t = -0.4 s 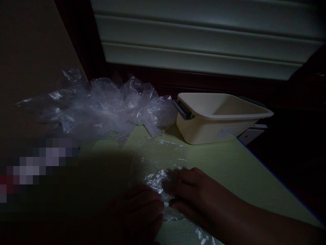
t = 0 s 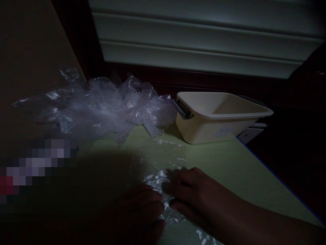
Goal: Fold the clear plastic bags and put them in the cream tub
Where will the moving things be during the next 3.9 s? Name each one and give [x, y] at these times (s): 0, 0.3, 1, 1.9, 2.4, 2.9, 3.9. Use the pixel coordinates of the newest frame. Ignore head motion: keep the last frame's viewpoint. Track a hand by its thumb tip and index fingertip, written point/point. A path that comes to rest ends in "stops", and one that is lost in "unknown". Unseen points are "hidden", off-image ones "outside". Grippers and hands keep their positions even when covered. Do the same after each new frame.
left hand: [165, 235]/[166, 230] [163, 227]/[166, 225] outside/[171, 221] [164, 237]/[164, 222] [160, 225]/[163, 217] [157, 222]/[160, 210] [165, 233]/[171, 220]
right hand: [171, 205]/[163, 200] [173, 199]/[165, 195] [173, 200]/[167, 197] [173, 205]/[168, 193] [172, 193]/[166, 186] [181, 190]/[171, 189] [187, 218]/[189, 223]

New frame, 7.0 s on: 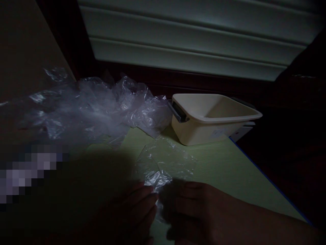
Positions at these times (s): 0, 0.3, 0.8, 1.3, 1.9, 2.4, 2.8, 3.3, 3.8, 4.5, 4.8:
clear plastic bag: [163, 176] [163, 176] [165, 182] [161, 196] [163, 195] [161, 194] [161, 197] [165, 199] stops
left hand: [152, 226]/[161, 215] [145, 219]/[160, 210] [140, 189]/[144, 181] unknown
right hand: outside/[175, 236] [179, 240]/[177, 238] [183, 174]/[182, 175] [182, 168]/[168, 162] [177, 159]/[169, 150] [172, 153]/[166, 148] [171, 158]/[170, 141] [176, 159]/[176, 161] [181, 162]/[178, 165] [181, 166]/[176, 174] unknown

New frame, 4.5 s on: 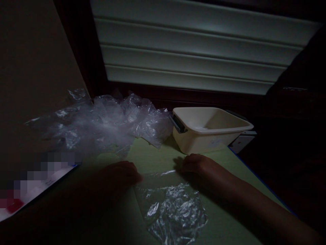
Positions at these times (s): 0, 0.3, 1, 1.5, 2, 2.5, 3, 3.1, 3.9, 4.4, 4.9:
clear plastic bag: [171, 206] [171, 206] [171, 205] [168, 202] [170, 204] [168, 190] [164, 186] [165, 186] [165, 193] [158, 195] [155, 195]
left hand: [128, 181]/[143, 181] [132, 180]/[141, 184] [131, 181]/[139, 186] [135, 174]/[143, 169] [137, 179]/[142, 176] [141, 173]/[139, 173] [141, 169]/[137, 174] [141, 172]/[138, 174] [138, 176]/[137, 186] [132, 174]/[139, 185] [131, 180]/[145, 184]

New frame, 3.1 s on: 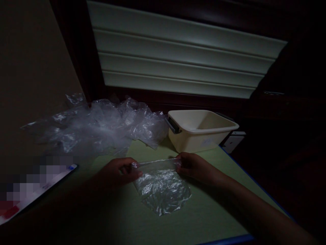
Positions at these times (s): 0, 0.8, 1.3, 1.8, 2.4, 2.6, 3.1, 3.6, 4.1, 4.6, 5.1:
clear plastic bag: [162, 184] [163, 191] [156, 192] [153, 193] [153, 191] [149, 192] [160, 190] [158, 189] [152, 195] [149, 184] [149, 184]
left hand: [139, 172]/[136, 174] [136, 175]/[136, 186] [131, 174]/[138, 185] [130, 180]/[143, 183] [119, 207]/[143, 190] [124, 215]/[143, 193] [127, 214]/[143, 193] [127, 207]/[141, 196] [130, 192]/[136, 173] [129, 185]/[135, 167] [130, 183]/[134, 171]
right hand: [176, 172]/[175, 167] [189, 172]/[179, 172] [170, 203]/[156, 183] outside/[153, 190] [172, 232]/[157, 176] [152, 229]/[148, 173] [184, 218]/[174, 179] [172, 190]/[166, 171] [172, 198]/[162, 180] [169, 186]/[161, 176] [170, 182]/[165, 177]

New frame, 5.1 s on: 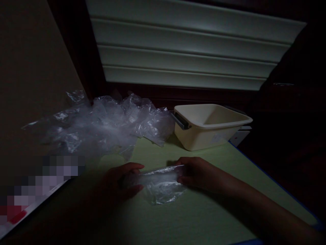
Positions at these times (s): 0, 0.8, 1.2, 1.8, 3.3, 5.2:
clear plastic bag: [158, 182] [161, 186] [149, 186] [149, 191] [155, 192] [154, 180]
left hand: [139, 183]/[142, 169] [134, 182]/[140, 190] [132, 193]/[144, 193] [121, 217]/[143, 194] [118, 225]/[136, 204] [139, 191]/[151, 193]
right hand: [180, 181]/[174, 175] [187, 179]/[176, 180] [163, 225]/[152, 181] outside/[150, 190] [177, 220]/[171, 182] [163, 190]/[159, 196]

